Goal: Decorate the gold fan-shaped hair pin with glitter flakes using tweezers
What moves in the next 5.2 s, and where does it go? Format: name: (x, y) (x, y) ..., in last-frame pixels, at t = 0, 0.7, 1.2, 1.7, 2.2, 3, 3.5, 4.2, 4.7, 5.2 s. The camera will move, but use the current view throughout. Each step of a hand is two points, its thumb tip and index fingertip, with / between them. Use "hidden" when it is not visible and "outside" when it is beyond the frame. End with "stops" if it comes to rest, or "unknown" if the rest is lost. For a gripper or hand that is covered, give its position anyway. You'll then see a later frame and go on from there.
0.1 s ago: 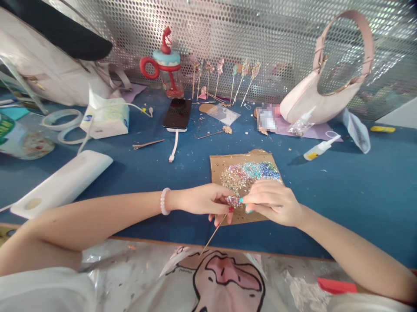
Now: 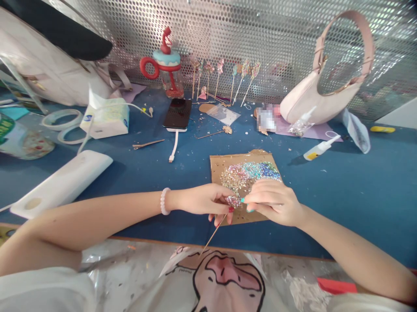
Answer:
gold fan-shaped hair pin: (224, 217) (224, 217) (225, 215) (223, 191) (223, 192) (219, 196) (220, 195) (224, 196) stops
metal tweezers: (261, 204) (260, 205) (274, 181) (261, 188) (262, 192) hidden hidden (259, 201) stops
left hand: (231, 213)/(234, 216) (230, 213)/(234, 215) (234, 212)/(236, 212) (232, 180)/(230, 181) (229, 184)/(230, 180) (223, 204)/(236, 191) (223, 205)/(237, 191) (221, 206)/(239, 185) (223, 202)/(238, 179) (224, 202)/(235, 178)
right hand: (248, 207)/(245, 207) (247, 209)/(244, 209) (262, 180)/(250, 181) (251, 189)/(244, 185) (248, 197)/(245, 191) (238, 231)/(236, 223) (239, 225)/(235, 221) (242, 202)/(238, 203) (241, 197)/(237, 200) (242, 197)/(235, 199)

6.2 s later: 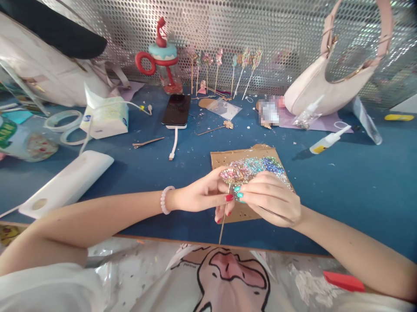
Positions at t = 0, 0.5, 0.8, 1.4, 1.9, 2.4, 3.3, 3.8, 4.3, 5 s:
gold fan-shaped hair pin: (227, 200) (227, 199) (227, 198) (227, 196) (227, 195) (227, 195) (227, 193) (226, 187) (226, 193) (227, 206)
metal tweezers: (259, 206) (261, 205) (264, 200) (266, 198) (264, 197) (262, 202) (254, 191) (259, 192) (259, 186) (276, 172)
left hand: (232, 199)/(241, 177) (233, 199)/(241, 177) (234, 195)/(240, 179) (232, 195)/(240, 174) (233, 194)/(240, 174) (234, 193)/(241, 174) (235, 194)/(242, 173) (235, 181)/(237, 173) (236, 187)/(236, 181) (232, 206)/(229, 202)
right hand: (248, 201)/(241, 200) (248, 202)/(241, 201) (246, 196)/(241, 199) (247, 195)/(242, 195) (246, 195)/(242, 193) (245, 197)/(239, 199) (248, 191)/(243, 190) (254, 192)/(249, 192) (257, 188)/(250, 184) (263, 180)/(264, 175)

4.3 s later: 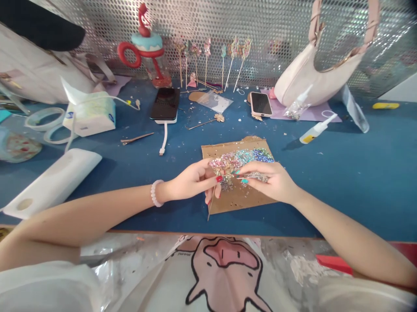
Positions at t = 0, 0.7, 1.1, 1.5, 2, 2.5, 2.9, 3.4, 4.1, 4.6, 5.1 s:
gold fan-shaped hair pin: (215, 185) (217, 197) (217, 198) (216, 197) (214, 193) (216, 206) (216, 207) (217, 214) (216, 222) (215, 220) (213, 219)
metal tweezers: (248, 177) (264, 163) (284, 151) (291, 154) (284, 166) (278, 173) (279, 173) (278, 172) (271, 165) (257, 165) (261, 166)
left hand: (224, 178)/(225, 173) (221, 197)/(219, 194) (221, 196)/(217, 196) (219, 194)/(220, 192) (220, 188)/(220, 186) (222, 202)/(217, 200) (222, 206)/(215, 202) (224, 215)/(222, 214) (222, 227)/(227, 223) (229, 222)/(228, 218) (227, 218)/(224, 217)
right hand: (245, 178)/(239, 175) (253, 171)/(253, 166) (269, 161)/(268, 158) (282, 168)/(280, 165) (281, 178)/(278, 174) (276, 186)/(274, 182) (276, 188)/(273, 183) (276, 187)/(272, 182) (264, 175)/(262, 170) (252, 169)/(252, 166) (251, 172)/(250, 169)

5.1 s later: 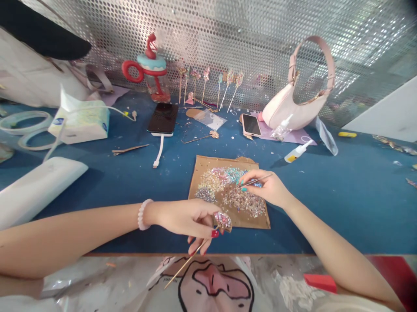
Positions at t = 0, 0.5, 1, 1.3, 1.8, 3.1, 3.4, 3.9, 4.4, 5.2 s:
gold fan-shaped hair pin: (208, 237) (211, 231) (212, 232) (213, 232) stops
metal tweezers: (253, 182) (251, 179) (246, 183) (243, 185) (250, 188) (251, 186) (258, 187) (258, 188) (259, 186) (259, 192)
left hand: (222, 235)/(219, 234) (225, 224)/(223, 227) (225, 225)/(223, 230) stops
right hand: (244, 187)/(243, 185) (244, 184)/(242, 181) (239, 187)/(237, 186) (236, 189)/(235, 189) (241, 192)/(240, 194) (244, 190)/(244, 191) (253, 193)/(251, 192) (252, 195)/(252, 195) (253, 191)/(252, 192) (254, 196)/(253, 198)

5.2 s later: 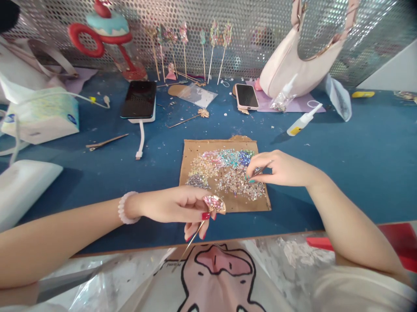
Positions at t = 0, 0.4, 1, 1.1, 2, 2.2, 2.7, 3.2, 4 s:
metal tweezers: (257, 173) (257, 172) (260, 175) (260, 175) (250, 190) stops
right hand: (252, 179)/(250, 181) (251, 178)/(249, 179) (255, 181)/(252, 184) (254, 181)/(252, 184) (240, 196)/(243, 199) stops

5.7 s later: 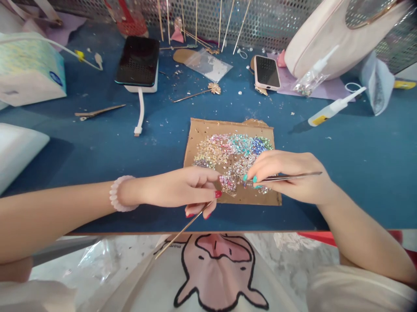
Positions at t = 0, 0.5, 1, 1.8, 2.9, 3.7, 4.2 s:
metal tweezers: (283, 178) (278, 183) (278, 184) (281, 184) (267, 161) stops
left hand: (218, 200)/(214, 197) (218, 198)/(223, 200) (220, 195)/(225, 200) (221, 196)/(225, 201) (225, 193)/(228, 195) (227, 196)/(224, 198) (225, 195)/(229, 197)
right hand: (260, 182)/(257, 188) (256, 185)/(252, 190) (255, 186)/(252, 191) (257, 185)/(253, 193) (250, 174)/(251, 170) stops

